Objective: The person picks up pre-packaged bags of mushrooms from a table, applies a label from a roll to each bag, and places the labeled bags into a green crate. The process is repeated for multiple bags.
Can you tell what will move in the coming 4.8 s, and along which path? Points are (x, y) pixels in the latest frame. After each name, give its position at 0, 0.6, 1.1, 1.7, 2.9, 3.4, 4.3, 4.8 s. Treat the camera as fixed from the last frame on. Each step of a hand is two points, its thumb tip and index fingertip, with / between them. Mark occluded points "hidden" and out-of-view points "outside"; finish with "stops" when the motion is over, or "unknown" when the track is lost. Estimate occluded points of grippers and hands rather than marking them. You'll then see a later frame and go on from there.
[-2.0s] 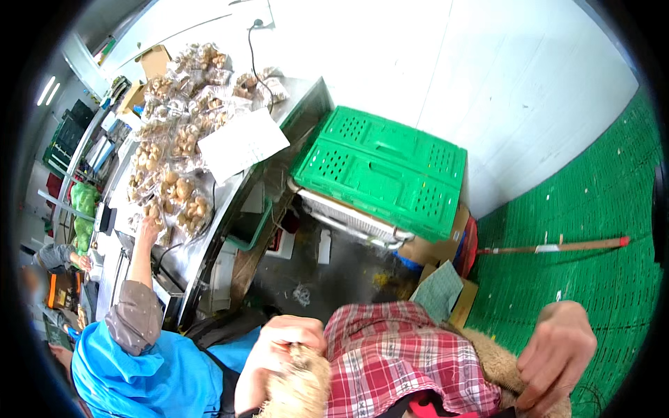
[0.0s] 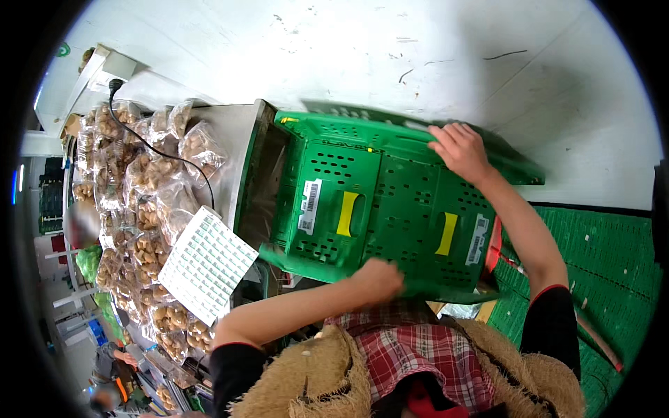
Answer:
sheet of labels: (207, 264) (207, 264) (207, 264) (225, 293) (224, 115) stops
clear mushroom pack: (201, 149) (201, 149) (201, 149) (201, 149) (202, 155) (202, 202) (324, 177) (318, 178)
clear mushroom pack: (176, 209) (176, 209) (176, 209) (176, 209) (179, 216) (174, 251) (285, 258) (373, 223)
left hand: (399, 293)/(387, 284) (382, 241)/(378, 240) (263, 234)/(246, 222) (211, 285)/(195, 271) (194, 223)/(171, 226) (186, 273)/(171, 274) (260, 278)/(262, 277) (307, 244)/(313, 223)
right hand: (436, 147)/(435, 131) (426, 270)/(424, 263) (468, 258)/(481, 258) (232, 251)/(220, 239) (204, 171)/(219, 148) (222, 218)/(221, 171) (330, 179)/(357, 153) (374, 204)/(383, 196)

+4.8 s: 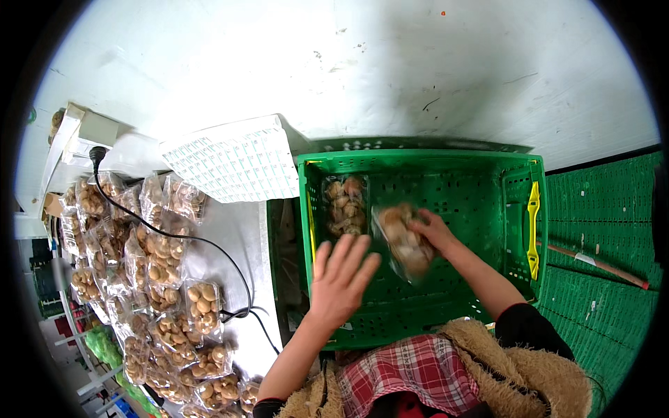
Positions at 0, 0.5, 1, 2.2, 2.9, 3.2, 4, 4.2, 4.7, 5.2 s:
clear mushroom pack: (405, 241) (387, 208) stops
clear mushroom pack: (203, 306) (198, 311) (213, 296) hidden (429, 204) stops
clear mushroom pack: (164, 256) (164, 256) (164, 256) (449, 221) (463, 200) stops
clear mushroom pack: (186, 196) (186, 196) (186, 196) (186, 196) (186, 196) (177, 193) (258, 307) (446, 220) (500, 200) (489, 199)
clear mushroom pack: (154, 199) (154, 199) (154, 199) (154, 199) (154, 199) (154, 199) (176, 211) (173, 207) (181, 317) (355, 282)
left hand: (361, 279)/(367, 259) (231, 314)/(197, 316) (189, 289)/(171, 295) (428, 261)/(415, 247) (173, 221)/(168, 229) (215, 194)/(179, 191) (190, 233)/(164, 225) (176, 227)/(157, 224) (211, 331)/(209, 314) (313, 310)/(339, 287)
right hand: (405, 223)/(406, 213) (317, 229)/(310, 209) (215, 285)/(223, 278) (457, 214)/(459, 195) (364, 242)/(360, 222) (251, 278)/(242, 264) (269, 307)/(258, 274) (452, 228)/(459, 200) (496, 197)/(519, 182) (485, 192)/(494, 177)

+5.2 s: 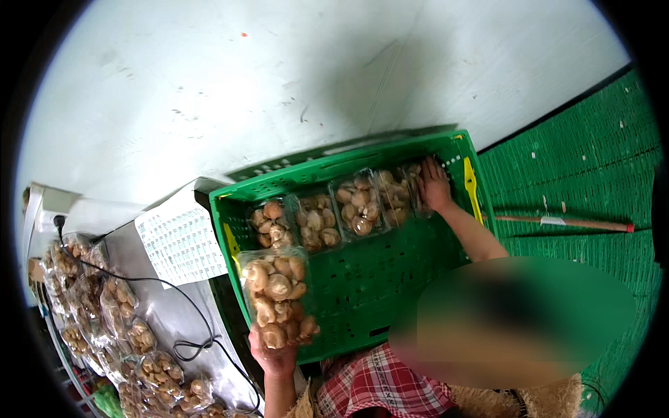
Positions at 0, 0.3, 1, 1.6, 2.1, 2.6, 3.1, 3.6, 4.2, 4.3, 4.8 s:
clear mushroom pack: (277, 298) (301, 288) (318, 282) hidden hidden hidden (288, 292) stops
clear mushroom pack: (194, 395) (194, 395) (194, 395) (194, 395) (204, 387) (209, 374) (216, 365) (332, 281) (328, 286) stops
clear mushroom pack: outside outside outside outside outside (203, 403) (183, 411) (274, 328) (371, 261) (382, 252) (378, 257)
clear mushroom pack: outside outside outside outside outside outside outside outside outside outside (222, 403)
left hand: (249, 330)/(271, 305) (270, 313)/(295, 298) (289, 319)/(293, 308) (217, 417)/outside outside (208, 415)/outside outside (229, 327)/(236, 324) (251, 372)/(228, 378) (243, 397)/(223, 413) outside
right hand: (418, 180)/(424, 162) (381, 202)/(389, 177) (324, 262)/(317, 264) (247, 340)/(249, 329) (228, 377)/(214, 381) (212, 376)/(192, 354) (226, 376)/(206, 343) (337, 280)/(351, 262) (377, 249)/(383, 254) (390, 242)/(397, 241) (238, 404)/(209, 387)

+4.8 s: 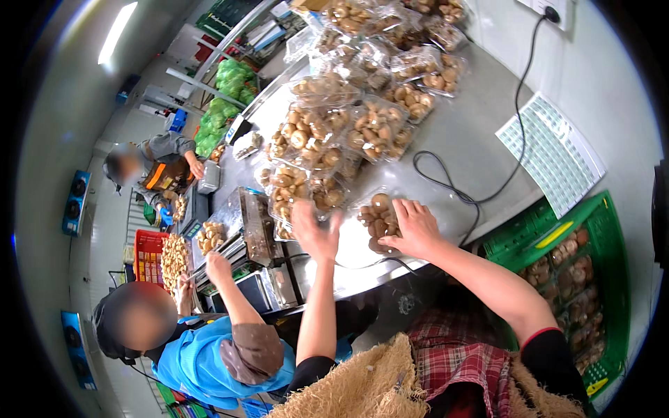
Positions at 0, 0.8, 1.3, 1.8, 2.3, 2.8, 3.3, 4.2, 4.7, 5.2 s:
sheet of labels: (552, 152) (552, 152) (552, 152) (552, 152) (552, 152) (552, 152) (552, 152) (552, 152) (561, 170) (529, 291)
clear mushroom pack: (380, 222) (428, 227) (549, 363) (551, 363) (553, 363) (544, 360) (544, 364) (554, 367) stops
clear mushroom pack: (326, 191) (318, 211) (440, 198) (575, 373) (560, 387) (555, 390) stops
left hand: (337, 214)/(306, 203) (324, 211)/(311, 207) (416, 203)/(409, 190) (557, 367)/(566, 347) (536, 370)/(558, 358) (535, 354)/(549, 348) (538, 358)/(550, 348) (558, 299)/(566, 275) (507, 209)/(496, 187) (535, 258)/(539, 244)
right hand: (390, 242)/(402, 204) (448, 256)/(452, 238) (538, 374)/(547, 372) (575, 371)/(578, 367) (554, 384)/(559, 399) (545, 388)/(543, 405) (548, 388)/(549, 399) (600, 238)/(607, 242) (606, 192)/(608, 184) (589, 327)/(605, 303)

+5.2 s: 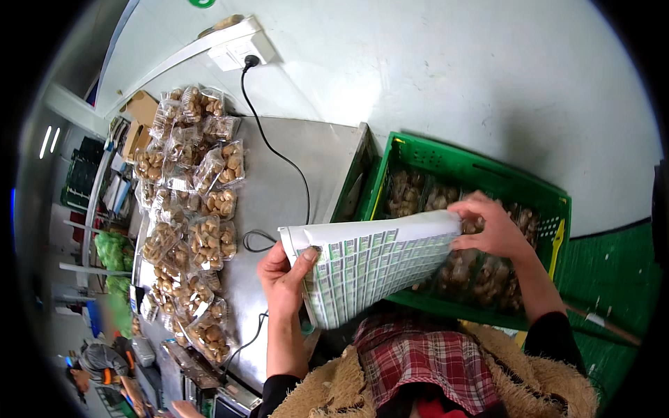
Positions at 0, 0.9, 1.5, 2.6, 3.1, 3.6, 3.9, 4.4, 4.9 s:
sheet of labels: (366, 266) (340, 338) (340, 355) (331, 352) (344, 354) (339, 352) (347, 344) (352, 337) (367, 330)
small green label sticker: hidden hidden hidden (411, 240) (423, 240) (430, 230) (431, 235) (434, 242) (434, 242)
left hand: (312, 253)/(308, 241) (279, 336)/(265, 325) (280, 342)/(273, 345) (275, 320)/(278, 331) (282, 317)/(278, 329) (286, 316)/(283, 324) (302, 304)/(296, 310) (325, 290)/(320, 295) (352, 286)/(345, 285)
right hand: (456, 238)/(455, 208) (361, 307)/(372, 299) (327, 330)/(321, 315) (399, 230)/(399, 229) (422, 235)/(422, 232) (423, 227)/(428, 225) (436, 239)/(434, 233) (463, 256)/(461, 244) (493, 266)/(488, 258)

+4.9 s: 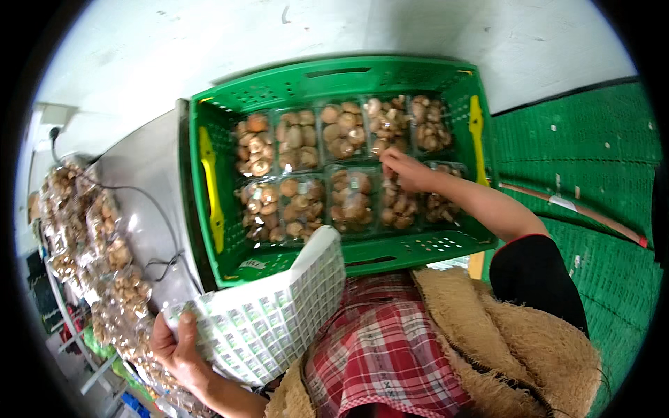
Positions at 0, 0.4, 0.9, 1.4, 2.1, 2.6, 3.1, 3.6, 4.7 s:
sheet of labels: (267, 319) (259, 334) (282, 335) (267, 298) (268, 292) (264, 292) (259, 291) (248, 290) (252, 292)
small green label sticker: hidden hidden hidden (288, 208) (446, 181) (446, 181) (446, 181) hidden hidden
left hand: (187, 310)/(185, 310) (210, 305)/(203, 302) (237, 314)/(224, 321) (203, 306)/(187, 323) (183, 305)/(174, 294) (189, 310)/(179, 301) (187, 319)/(176, 309) (168, 320)/(165, 310) (173, 284)/(168, 278)
right hand: (401, 178)/(391, 171) (253, 305)/(214, 262) (244, 301)/(237, 297) (310, 207)/(308, 202) (444, 138)/(446, 132) (425, 108)/(419, 95) (415, 127)/(427, 126) (430, 143)/(440, 154) (307, 225)/(296, 208)

